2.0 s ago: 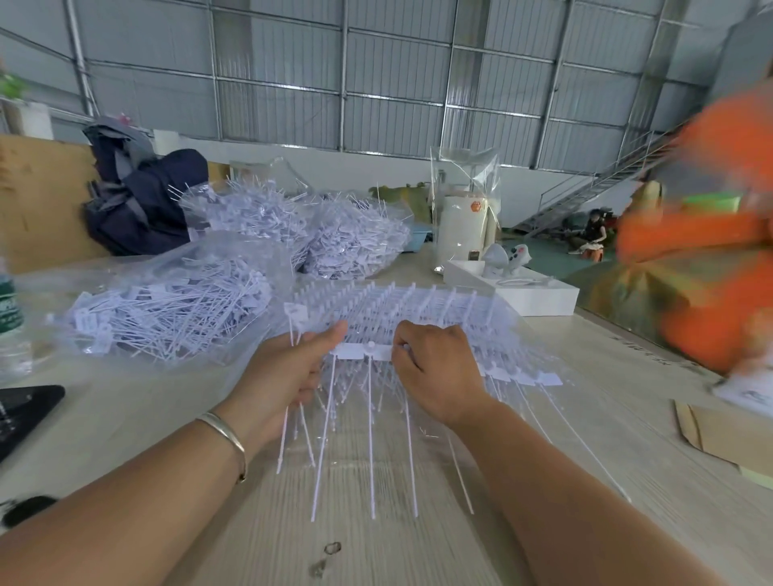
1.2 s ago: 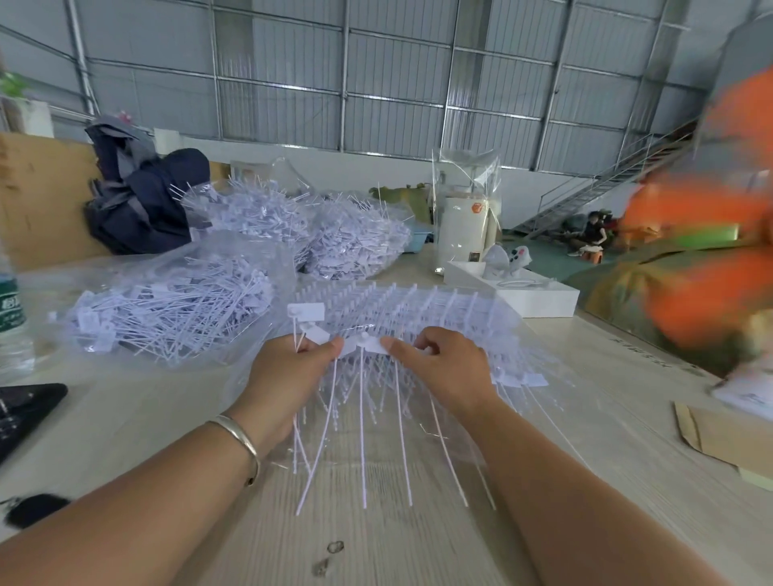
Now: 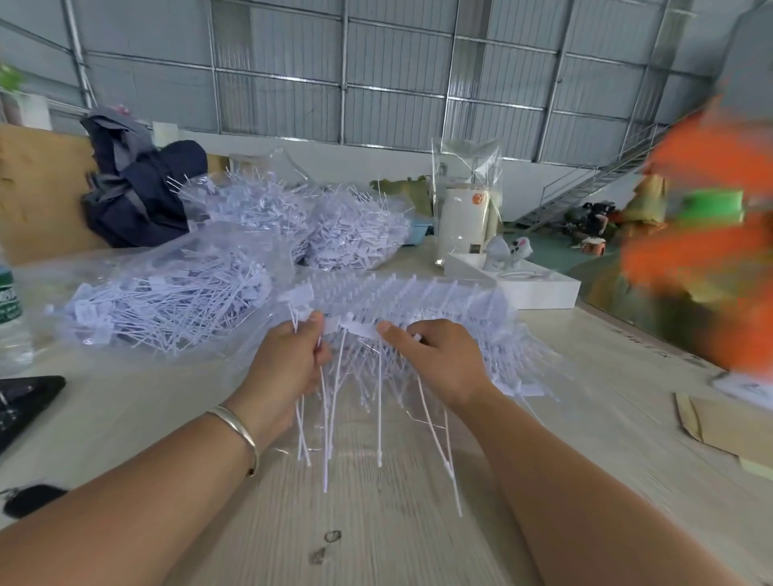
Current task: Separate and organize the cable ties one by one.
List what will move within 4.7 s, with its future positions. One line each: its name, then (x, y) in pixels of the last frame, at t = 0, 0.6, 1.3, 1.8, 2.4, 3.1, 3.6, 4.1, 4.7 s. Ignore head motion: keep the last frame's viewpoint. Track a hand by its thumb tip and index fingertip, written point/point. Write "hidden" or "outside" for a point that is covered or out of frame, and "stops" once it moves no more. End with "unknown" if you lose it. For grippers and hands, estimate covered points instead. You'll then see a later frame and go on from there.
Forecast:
strip of joined white cable ties: (386, 348) (384, 353) (395, 376) (393, 352) (391, 366) (383, 360) (387, 355) stops
bunch of loose white cable ties: (300, 369) (302, 370) (324, 375) (293, 358) (301, 365) (301, 349) (315, 349) (294, 364) (296, 359)
left hand: (319, 311)/(317, 339) (298, 322)/(301, 347) (340, 344)/(331, 352) (324, 327)/(311, 339) (322, 321)/(340, 337) (336, 334)/(317, 370) (344, 333)/(346, 353) (313, 322)/(325, 331) (336, 319)/(321, 347)
right hand: (380, 322)/(432, 352) (363, 341)/(428, 349) (371, 355)/(438, 360) (399, 326)/(439, 351) (375, 346)/(399, 350) (373, 329)/(394, 335) (375, 329)/(423, 352) (367, 339)/(410, 354) (393, 340)/(396, 352)

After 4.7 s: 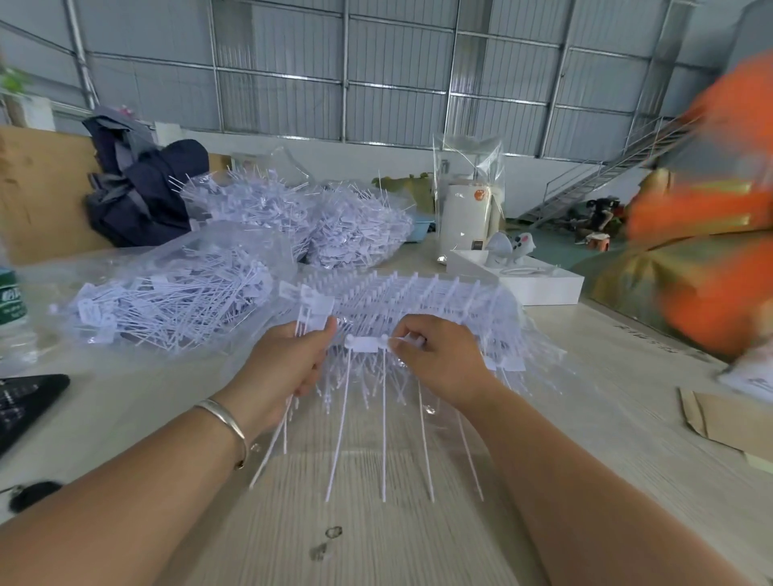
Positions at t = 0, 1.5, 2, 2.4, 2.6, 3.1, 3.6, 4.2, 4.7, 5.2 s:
bunch of loose white cable ties: (297, 356) (309, 361) (302, 357) (309, 350) (313, 357) (309, 349) (308, 344) (314, 360) (307, 343) (321, 344)
left hand: (336, 317)/(322, 344) (341, 323)/(355, 331) (352, 313)/(335, 324) (328, 291)/(326, 336) (342, 324)/(347, 350) (358, 327)/(337, 350) (341, 318)/(338, 343) (340, 317)/(347, 331) (345, 336)/(325, 350) (317, 341)/(311, 344)
right hand: (393, 337)/(397, 349) (363, 328)/(398, 356) (384, 329)/(426, 340) (384, 330)/(429, 339) (379, 333)/(426, 342) (371, 332)/(420, 344) (380, 317)/(416, 347) (373, 328)/(412, 361) (372, 343)/(393, 364) (375, 346)/(410, 363)

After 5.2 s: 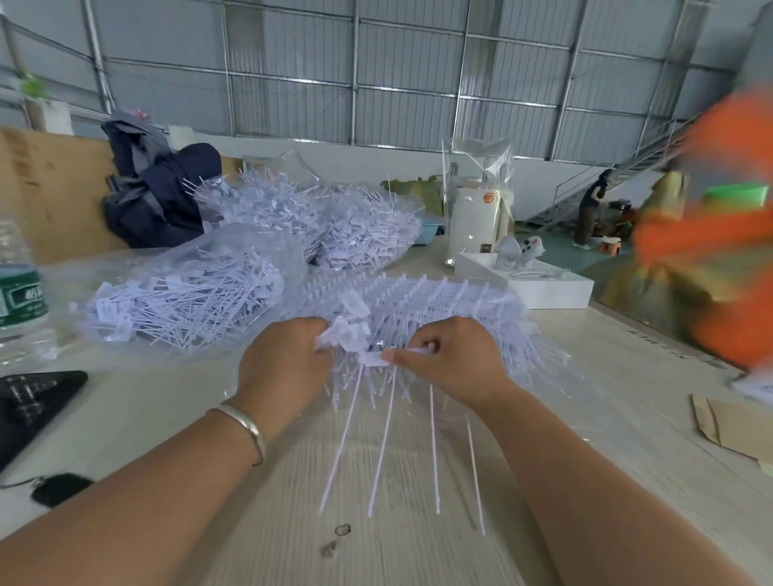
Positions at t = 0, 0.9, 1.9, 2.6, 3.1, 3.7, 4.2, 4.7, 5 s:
strip of joined white cable ties: (401, 367) (388, 358) (390, 350) (387, 350) (418, 377) (401, 360) (389, 360) (390, 352) (380, 353)
bunch of loose white cable ties: (331, 344) (307, 337) (322, 343) (313, 358) (315, 344) (310, 361) (316, 362) (319, 364) (328, 369)
left hand: (327, 341)/(321, 344) (336, 297)/(325, 343) (357, 317)/(352, 360) (352, 321)/(346, 337) (341, 348)/(334, 346) (344, 316)/(333, 348) (365, 341)/(354, 354) (366, 338)/(363, 358) (370, 335)/(374, 349)
right hand: (384, 348)/(418, 365) (393, 331)/(374, 329) (394, 323)/(396, 336) (397, 328)/(392, 328) (402, 353)/(396, 357) (397, 342)/(406, 345) (384, 343)/(385, 341) (394, 336)/(398, 346) (384, 337)/(392, 346)

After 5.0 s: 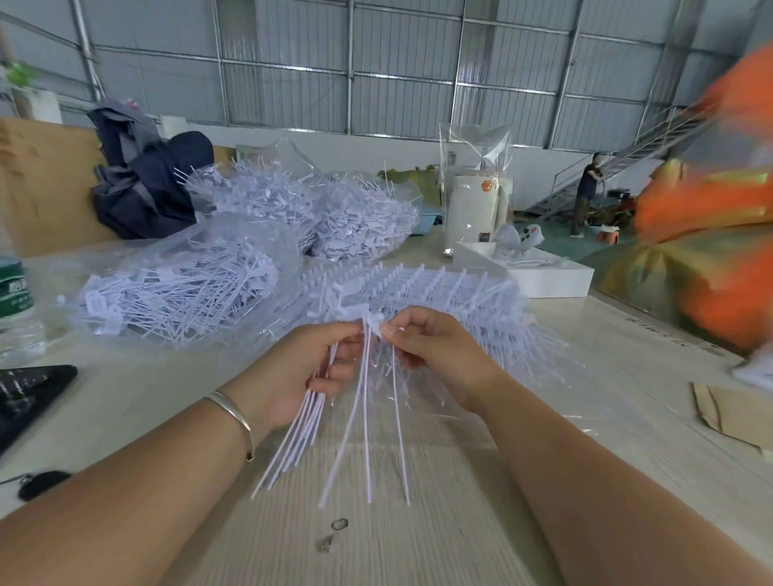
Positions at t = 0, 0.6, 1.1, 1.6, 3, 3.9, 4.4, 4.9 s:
strip of joined white cable ties: (377, 343) (402, 350) (391, 352) (382, 343) (389, 311) hidden hidden hidden
bunch of loose white cable ties: (324, 360) (314, 360) (327, 352) (321, 353) (335, 369) (186, 293) (216, 253) hidden
left hand: (366, 326)/(371, 340) (367, 332)/(345, 337) (370, 332)/(357, 358) (358, 330)/(349, 349) (368, 310)/(374, 335) (193, 317)/(181, 324) (208, 256)/(213, 260) (256, 284)/(245, 259)
right hand: (381, 328)/(389, 336) (410, 336)/(409, 329) (385, 329)/(391, 331) (400, 315)/(406, 323) (387, 316)/(396, 303) (310, 303)/(290, 263) (257, 265)/(268, 239) (270, 280)/(283, 237)

